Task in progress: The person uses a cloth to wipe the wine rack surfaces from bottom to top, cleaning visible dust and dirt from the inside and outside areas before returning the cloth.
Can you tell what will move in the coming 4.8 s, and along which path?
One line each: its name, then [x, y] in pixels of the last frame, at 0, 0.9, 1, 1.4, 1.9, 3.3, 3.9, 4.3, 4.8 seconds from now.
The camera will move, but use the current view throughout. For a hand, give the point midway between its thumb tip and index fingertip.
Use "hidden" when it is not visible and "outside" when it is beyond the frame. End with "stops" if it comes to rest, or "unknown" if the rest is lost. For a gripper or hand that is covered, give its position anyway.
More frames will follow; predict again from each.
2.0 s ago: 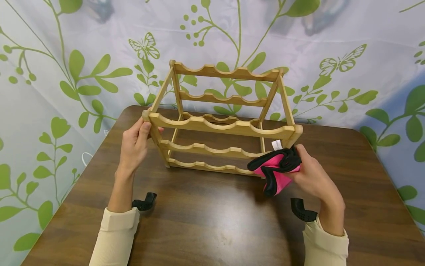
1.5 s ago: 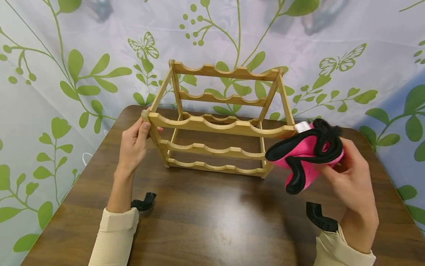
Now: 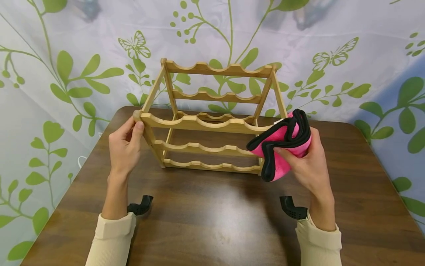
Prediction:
wooden wine rack: [212, 117] [214, 116] [214, 116] [215, 116] [216, 117] [210, 125] stops
pink cloth with black trim: [282, 145] [277, 150] [277, 151] [273, 158] [280, 161] [302, 137] [294, 136] [292, 134] [292, 133]
left hand: [143, 117] [230, 118] [238, 118] [256, 126] [252, 124] [233, 138] [230, 139] [227, 141] [222, 143]
right hand: [289, 139] [286, 144] [286, 146] [283, 150] [289, 152] [301, 134] [296, 129] [296, 126] [300, 125]

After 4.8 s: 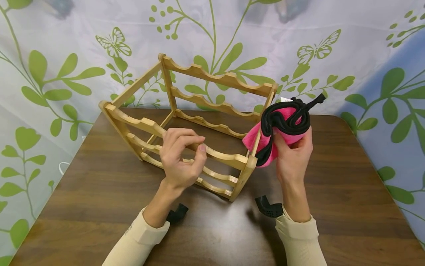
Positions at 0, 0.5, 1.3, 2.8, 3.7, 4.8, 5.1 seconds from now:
wooden wine rack: [194, 126] [197, 125] [203, 125] stops
pink cloth with black trim: [278, 129] [282, 127] [288, 126] [264, 132] [243, 133] [268, 114] [270, 114]
left hand: [205, 142] [200, 143] [196, 141] [236, 164] [230, 162] [222, 166] [219, 165]
right hand: [285, 121] [287, 122] [294, 121] [275, 125] [245, 139] [270, 118] [273, 117]

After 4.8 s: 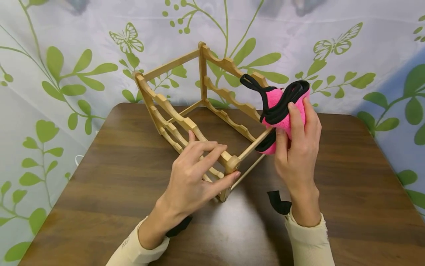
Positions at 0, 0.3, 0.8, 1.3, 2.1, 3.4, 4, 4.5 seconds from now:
pink cloth with black trim: [284, 111] [287, 110] [288, 111] [301, 116] hidden [305, 138] [294, 142] [285, 146]
left hand: [235, 163] [232, 162] [227, 163] [221, 163] [201, 163] [193, 161] [178, 159] [171, 158]
right hand: [286, 115] [290, 113] [294, 114] [311, 117] unknown

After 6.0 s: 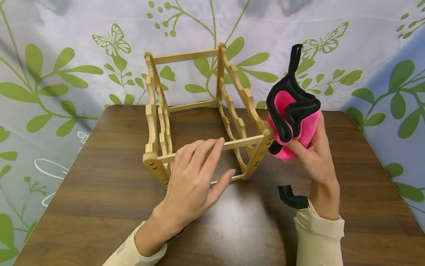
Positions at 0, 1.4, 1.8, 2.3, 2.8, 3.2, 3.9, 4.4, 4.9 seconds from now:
wooden wine rack: [205, 118] [188, 117] [187, 115] [184, 116] [181, 115] [179, 114] stops
pink cloth with black trim: [294, 118] [259, 135] [252, 131] [249, 129] [244, 130] [241, 128] [243, 126] [288, 111] [265, 116]
left hand: [231, 155] [212, 149] [206, 147] [201, 147] [189, 145] [177, 140] [164, 138] [196, 141] [223, 149]
right hand: [293, 122] [265, 125] [260, 123] [257, 121] [251, 122] [249, 120] [254, 119] [297, 105] [278, 110]

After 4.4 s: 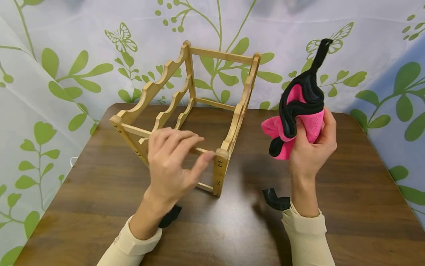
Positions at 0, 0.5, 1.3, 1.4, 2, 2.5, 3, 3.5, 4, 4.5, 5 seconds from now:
wooden wine rack: [190, 120] [190, 120] [191, 120] [191, 120] [198, 120] [206, 120] [212, 120] [217, 120] [218, 120] [223, 120] [225, 122]
pink cloth with black trim: [297, 115] [275, 119] [240, 133] [241, 133] [244, 130] [250, 127] [273, 121] [278, 119] [283, 117] [301, 117] [336, 112]
left hand: [209, 146] [234, 153] [232, 154] [231, 154] [225, 155] [218, 157] [209, 163] [205, 163] [202, 162] [196, 163] [190, 160]
right hand: [307, 108] [288, 114] [247, 128] [248, 127] [251, 125] [258, 123] [279, 116] [285, 114] [291, 112] [308, 111] [348, 109]

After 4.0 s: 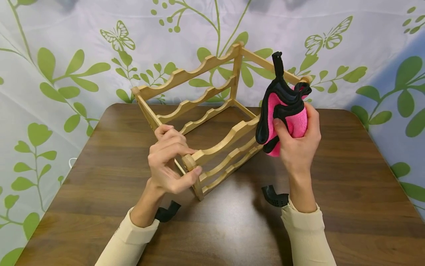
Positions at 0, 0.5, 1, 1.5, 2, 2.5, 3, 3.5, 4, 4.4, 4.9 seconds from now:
wooden wine rack: [216, 118] [222, 119] [224, 120] [222, 120] [224, 118] [224, 118] [223, 117] [225, 117] [227, 116] stops
pink cloth with black trim: [282, 115] [301, 114] [337, 108] [325, 107] [303, 110] [300, 120] [283, 123] [279, 128] [254, 136] [198, 147] [179, 158]
left hand: [200, 161] [195, 162] [189, 160] [199, 161] [192, 153] [180, 130] [168, 126] [162, 128] [160, 124] [157, 118] [157, 122]
right hand: [291, 109] [308, 107] [349, 105] [340, 100] [316, 105] [309, 111] [296, 112] [291, 118] [266, 134] [203, 161] [180, 169]

